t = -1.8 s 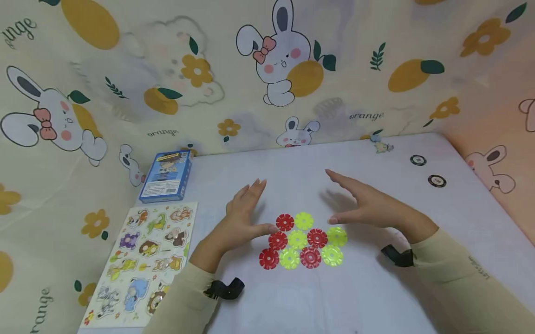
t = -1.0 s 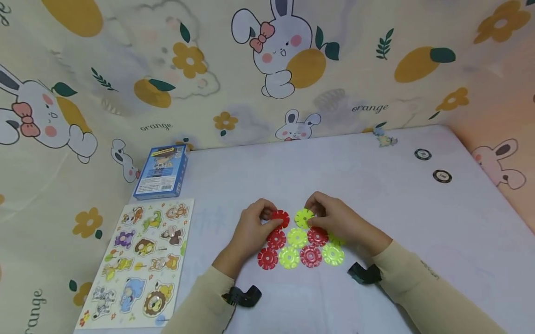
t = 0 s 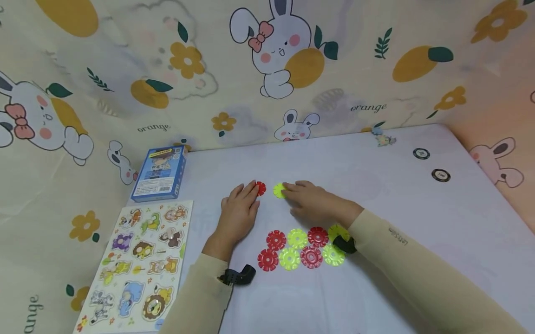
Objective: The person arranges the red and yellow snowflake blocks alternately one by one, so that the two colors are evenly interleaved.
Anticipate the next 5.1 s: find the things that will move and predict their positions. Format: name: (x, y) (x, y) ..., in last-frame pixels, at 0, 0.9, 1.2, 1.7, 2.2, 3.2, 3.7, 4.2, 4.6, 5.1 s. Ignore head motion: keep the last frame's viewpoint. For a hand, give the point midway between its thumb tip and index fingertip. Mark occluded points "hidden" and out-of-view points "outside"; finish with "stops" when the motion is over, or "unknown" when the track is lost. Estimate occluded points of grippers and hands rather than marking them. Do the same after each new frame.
red snowflake block: (318, 238) (318, 238) (318, 238) (318, 238) (318, 238) (314, 205) (299, 189) (291, 183) stops

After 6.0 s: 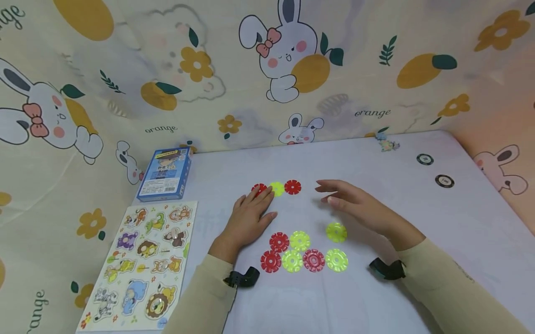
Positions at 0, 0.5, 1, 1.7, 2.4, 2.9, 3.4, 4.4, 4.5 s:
yellow snowflake block: (337, 232) (337, 232) (337, 225) (315, 184) (310, 184) stops
red snowflake block: (279, 242) (279, 242) (279, 242) (279, 242) (279, 242) (279, 242) (279, 242) (310, 206) (319, 195)
right hand: (327, 194) (341, 230) (341, 221) (325, 185) (314, 201) (313, 200) (295, 210) (316, 199) (327, 190)

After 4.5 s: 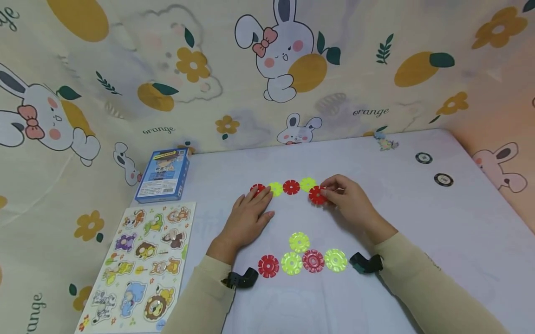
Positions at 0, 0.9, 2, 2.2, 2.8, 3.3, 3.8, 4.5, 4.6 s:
red snowflake block: (318, 195) (325, 181) stops
yellow snowflake block: (299, 242) (299, 242) (299, 242) (299, 242) (299, 242) (299, 242) (298, 244) (301, 232) (303, 229)
right hand: (325, 190) (329, 191) (327, 190) (327, 193) (318, 187) (303, 232) (302, 242) (305, 230) (307, 224)

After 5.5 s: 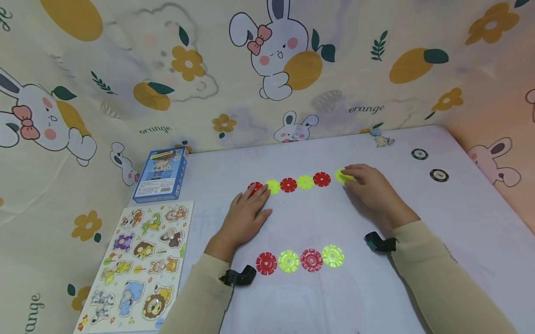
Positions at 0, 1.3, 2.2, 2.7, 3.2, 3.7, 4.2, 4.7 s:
red snowflake block: (266, 263) (266, 263) (266, 263) (266, 263) (271, 263) (297, 216) (356, 178) (357, 174)
right hand: (349, 179) (341, 185) (307, 197) (271, 258) (274, 261) (301, 210) (362, 169) (360, 176)

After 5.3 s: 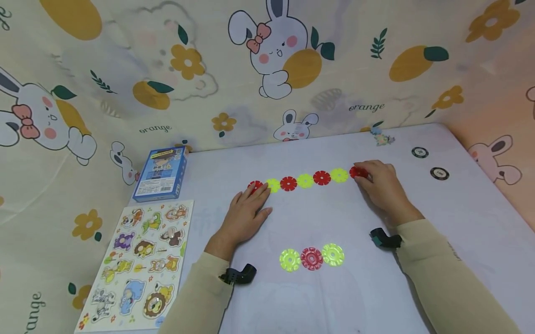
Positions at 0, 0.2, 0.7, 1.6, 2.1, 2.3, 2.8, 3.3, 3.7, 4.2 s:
yellow snowflake block: (289, 260) (289, 260) (289, 260) (289, 260) (289, 260) (289, 260) (289, 259) (299, 234) (315, 202) (376, 171)
right hand: (360, 172) (360, 172) (356, 175) (355, 177) (333, 175) (308, 199) (293, 261) (302, 227) (323, 197) (385, 166)

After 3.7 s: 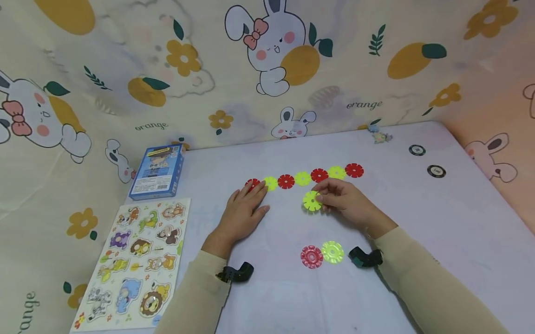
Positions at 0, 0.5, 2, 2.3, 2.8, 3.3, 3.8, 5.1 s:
yellow snowflake block: (313, 200) (374, 169) stops
red snowflake block: (312, 257) (312, 257) (312, 257) (312, 257) (312, 257) (310, 254) (328, 211) (389, 164)
right hand: (321, 195) (383, 164) (378, 164) (383, 162) (347, 194) (314, 253) (337, 207) (386, 176)

